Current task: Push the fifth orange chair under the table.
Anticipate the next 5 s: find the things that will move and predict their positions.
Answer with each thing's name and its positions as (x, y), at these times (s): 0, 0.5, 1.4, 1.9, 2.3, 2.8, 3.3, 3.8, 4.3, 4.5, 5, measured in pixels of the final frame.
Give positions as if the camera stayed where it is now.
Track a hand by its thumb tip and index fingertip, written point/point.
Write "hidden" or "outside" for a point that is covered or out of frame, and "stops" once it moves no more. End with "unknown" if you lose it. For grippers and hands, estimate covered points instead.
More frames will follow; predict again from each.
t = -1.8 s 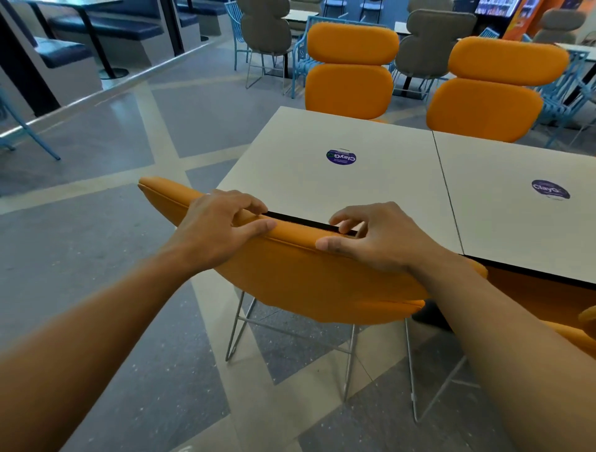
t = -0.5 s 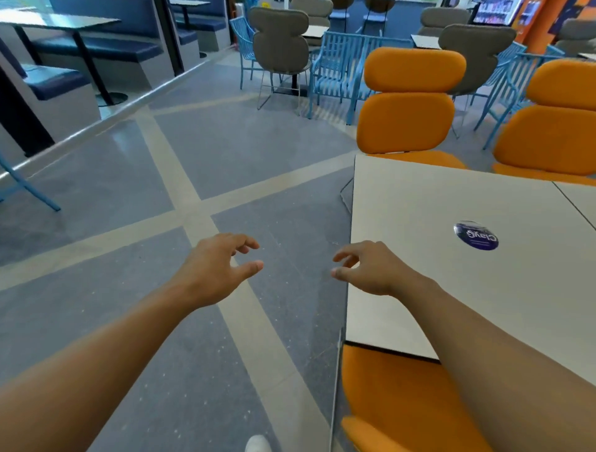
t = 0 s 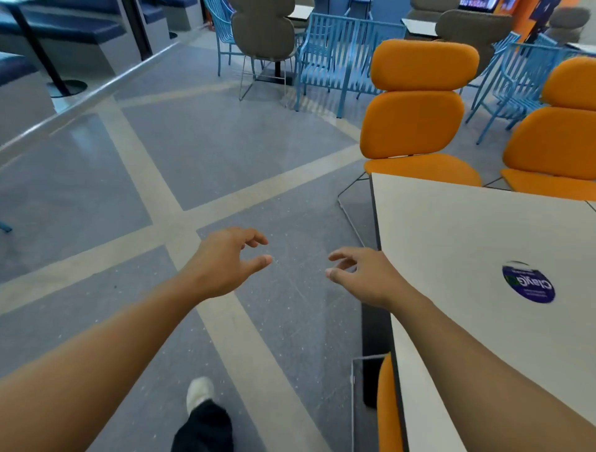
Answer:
orange padded chair: (413, 124) (413, 124) (413, 124) (413, 124) (413, 124) (413, 124) (397, 128) (404, 124) (416, 125) (413, 128) (406, 129)
left hand: (272, 257)/(268, 242) (241, 140)/(242, 136) (306, 68)/(306, 67) (329, 55)/(331, 55) (346, 48)/(349, 50) (389, 42)/(392, 44) (424, 37)/(433, 37) (411, 41)/(430, 43) (414, 45)/(431, 49) stops
right hand: (326, 269)/(327, 257) (282, 165)/(289, 162) (335, 91)/(341, 92) (362, 70)/(371, 73) (384, 51)/(393, 59) (403, 28)/(420, 45) (406, 38)/(423, 47) (407, 38)/(408, 47) (409, 37)/(408, 53) (409, 38)/(410, 53) (408, 39)/(398, 50)

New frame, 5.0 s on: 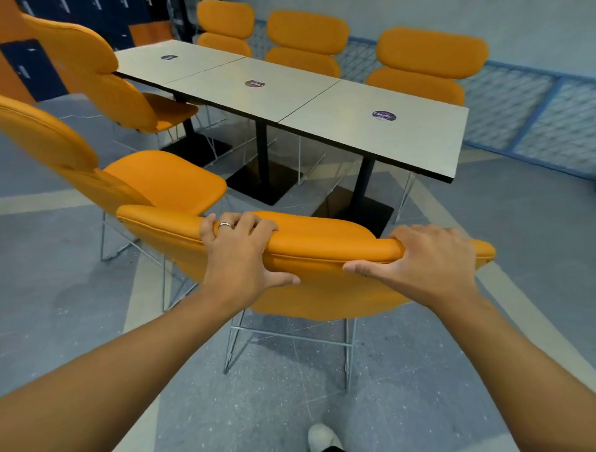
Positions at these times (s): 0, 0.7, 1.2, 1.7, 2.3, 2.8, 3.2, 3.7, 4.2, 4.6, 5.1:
orange padded chair: (312, 275) (305, 249) (313, 221) (309, 221) (312, 210) (315, 184) (301, 186) (296, 186) (324, 187) (339, 178) (343, 173)
left hand: (302, 279)/(274, 231) (277, 218)/(261, 183) (289, 174)/(277, 146) (274, 169)/(265, 143) (273, 151)/(269, 127) (284, 118)/(280, 102) (266, 124)/(265, 108) (260, 131)/(261, 109) (295, 129)/(292, 107) (323, 119)/(316, 101) (330, 110)/(322, 97)
right hand: (349, 268)/(395, 261) (313, 210)/(357, 212) (335, 168)/(370, 170) (316, 163)/(357, 175) (310, 151)/(349, 160) (315, 116)/(353, 128) (290, 122)/(326, 136) (281, 123)/(316, 139) (325, 122)/(359, 134) (355, 111)/(386, 122) (362, 105)/(391, 116)

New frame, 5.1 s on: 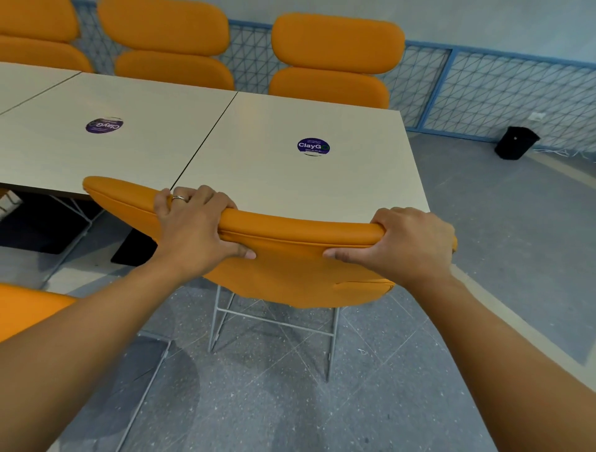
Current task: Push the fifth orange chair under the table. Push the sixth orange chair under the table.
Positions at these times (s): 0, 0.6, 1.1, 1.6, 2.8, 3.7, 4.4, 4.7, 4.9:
orange padded chair: (289, 261) (285, 260) (271, 252) stops
orange padded chair: (23, 306) (23, 306) (23, 306) (23, 306) (23, 306) outside outside outside outside
left hand: (257, 252)/(232, 211) (232, 257)/(219, 206) outside unknown
right hand: (328, 251)/(378, 241) (316, 251)/(330, 223) (47, 385)/(59, 348) outside unknown

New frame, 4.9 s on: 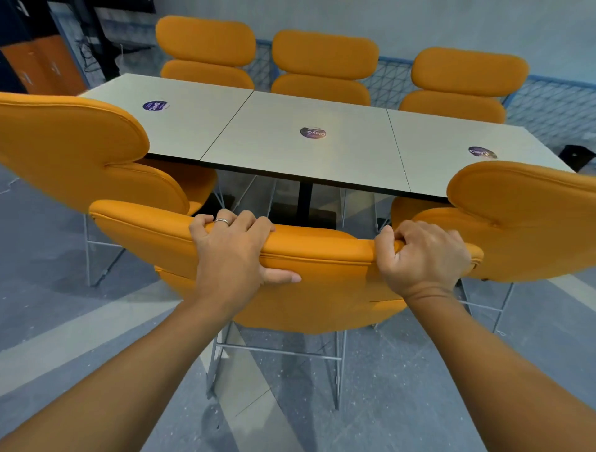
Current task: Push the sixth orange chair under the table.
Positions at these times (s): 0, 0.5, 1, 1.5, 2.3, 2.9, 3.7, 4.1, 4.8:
orange padded chair: (307, 284) (309, 257) (290, 242) (298, 228) (292, 210) (291, 209) stops
left hand: (304, 269)/(266, 235) (319, 219)/(287, 194) (275, 188)/(255, 165) (283, 170)/(262, 151) (283, 147)/(266, 133) (267, 149)/(256, 122) (121, 192)/(116, 173) (5, 192)/(9, 180) outside
right hand: (393, 222)/(399, 250) (389, 181)/(394, 204) (346, 162)/(353, 185) (349, 144)/(354, 164) (339, 132)/(345, 150) (330, 129)/(328, 140) (188, 202)/(193, 206) (95, 207)/(104, 211) (33, 85)/(34, 92)

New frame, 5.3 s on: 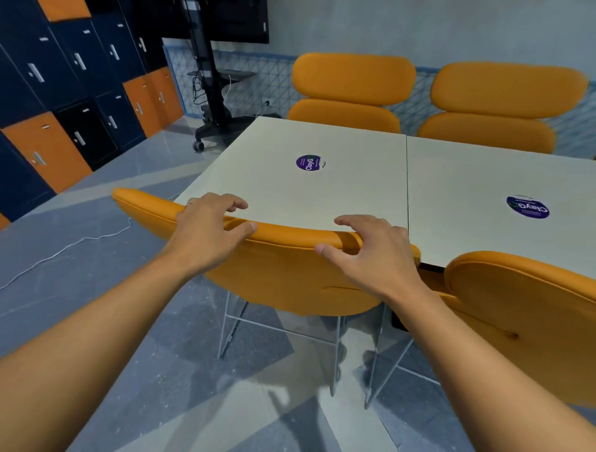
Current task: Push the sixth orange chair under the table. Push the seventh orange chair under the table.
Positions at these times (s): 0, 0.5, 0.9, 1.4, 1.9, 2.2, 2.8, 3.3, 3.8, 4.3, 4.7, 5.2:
orange padded chair: (284, 266) (277, 266) (280, 268) (284, 269) (263, 264) (265, 266) (272, 271) (278, 269) (276, 268) (269, 267) stops
left hand: (257, 219)/(248, 203) (213, 235)/(215, 210) (213, 240)/(208, 214) (212, 237)/(204, 213) (176, 225)/(175, 204) (168, 232)/(163, 210) (173, 233)/(168, 211) (175, 232)/(174, 209) (160, 226)/(169, 197) (90, 199)/(100, 186) (11, 184)/(21, 174) (50, 149)/(56, 143)
right hand: (319, 241)/(333, 217) (266, 246)/(311, 226) (271, 253)/(315, 225) (277, 258)/(320, 236) (236, 256)/(282, 237) (230, 260)/(277, 240) (234, 254)/(284, 234) (244, 258)/(290, 233) (248, 260)/(282, 229) (154, 213)/(178, 192) (75, 172)/(100, 160) (116, 142)/(133, 135)

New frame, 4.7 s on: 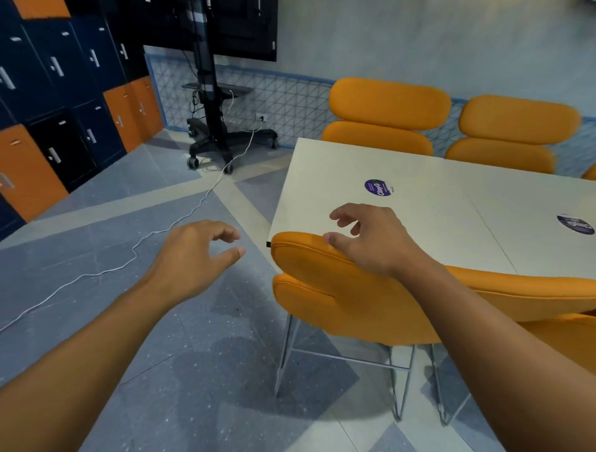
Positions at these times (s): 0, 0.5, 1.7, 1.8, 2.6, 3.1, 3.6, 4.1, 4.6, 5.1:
orange padded chair: (385, 119) (385, 119) (385, 119) (385, 119) (385, 119) (385, 119) (385, 119) (385, 119) (371, 123) (368, 121)
left hand: (243, 248)/(238, 233) (214, 194)/(213, 186) (220, 126)/(221, 126) (220, 121)/(222, 122) (263, 91)/(264, 92) (290, 80)/(292, 81) (317, 73)/(320, 73) (354, 75)/(357, 76) (385, 78)/(397, 75) (393, 87)/(408, 81)
right hand: (324, 231)/(330, 212) (281, 183)/(288, 174) (245, 133)/(253, 133) (244, 128)/(251, 128) (276, 99)/(281, 101) (300, 81)/(305, 82) (328, 69)/(335, 69) (368, 73)/(376, 74) (385, 84)/(401, 86) (386, 83)/(399, 85)

